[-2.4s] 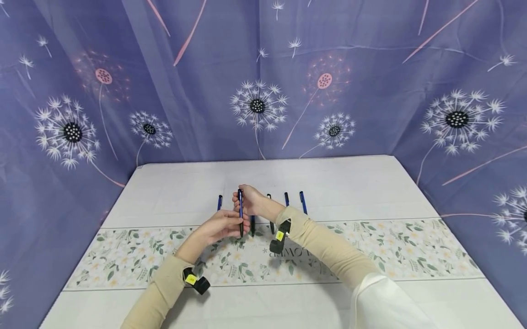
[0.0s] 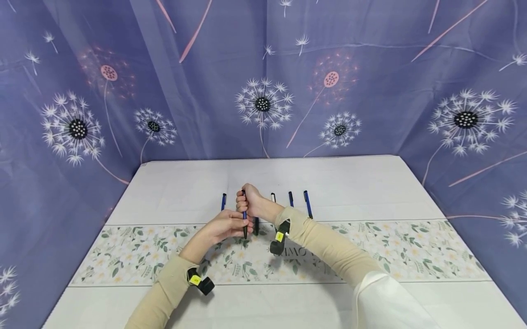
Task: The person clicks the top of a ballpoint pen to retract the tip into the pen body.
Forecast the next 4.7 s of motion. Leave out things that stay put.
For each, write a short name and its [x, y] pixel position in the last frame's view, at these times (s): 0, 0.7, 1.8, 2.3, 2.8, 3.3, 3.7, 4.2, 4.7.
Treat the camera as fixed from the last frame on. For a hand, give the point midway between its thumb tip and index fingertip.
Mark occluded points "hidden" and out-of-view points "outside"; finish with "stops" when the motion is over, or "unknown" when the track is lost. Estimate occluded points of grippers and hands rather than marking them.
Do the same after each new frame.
left hand: [253, 222] [250, 221] [247, 221] [246, 219] stops

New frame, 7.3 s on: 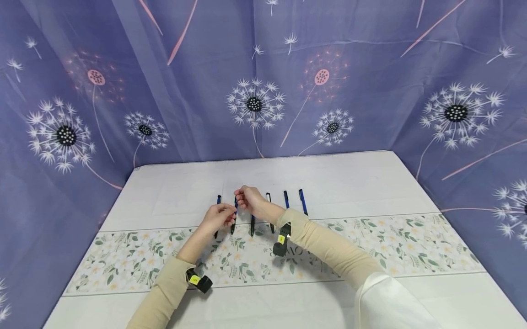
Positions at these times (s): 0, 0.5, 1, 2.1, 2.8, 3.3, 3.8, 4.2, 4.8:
left hand: [237, 210] [243, 212] [248, 212] [257, 218] [257, 221] [255, 220] [255, 216] stops
right hand: [240, 193] [247, 188] [254, 186] [255, 187] [254, 190] [253, 190] [257, 187] [252, 190] [251, 187]

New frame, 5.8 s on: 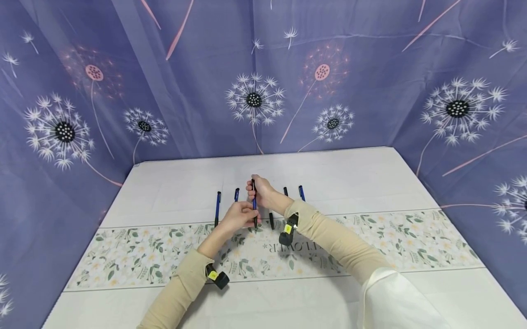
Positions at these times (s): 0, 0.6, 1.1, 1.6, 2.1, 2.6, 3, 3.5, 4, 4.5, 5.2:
right hand: [253, 180] [253, 182] [253, 184] [254, 186] [254, 188] [254, 189] [254, 189] [254, 190] stops

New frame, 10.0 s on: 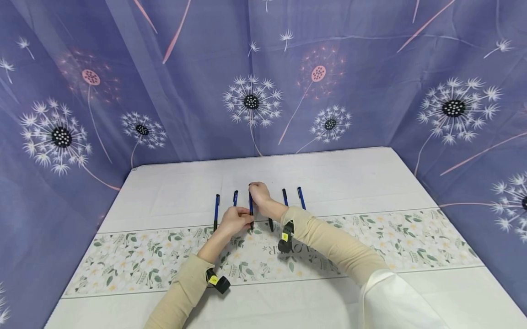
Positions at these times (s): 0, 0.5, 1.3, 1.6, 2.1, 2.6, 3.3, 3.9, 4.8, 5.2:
left hand: [255, 216] [255, 214] [252, 214] [251, 213] [252, 214] [251, 212] [252, 205] [256, 206] [261, 206] [266, 208]
right hand: [254, 185] [253, 186] [253, 189] [253, 188] [252, 189] [248, 189] [252, 187] [258, 183] [266, 180] [270, 180]

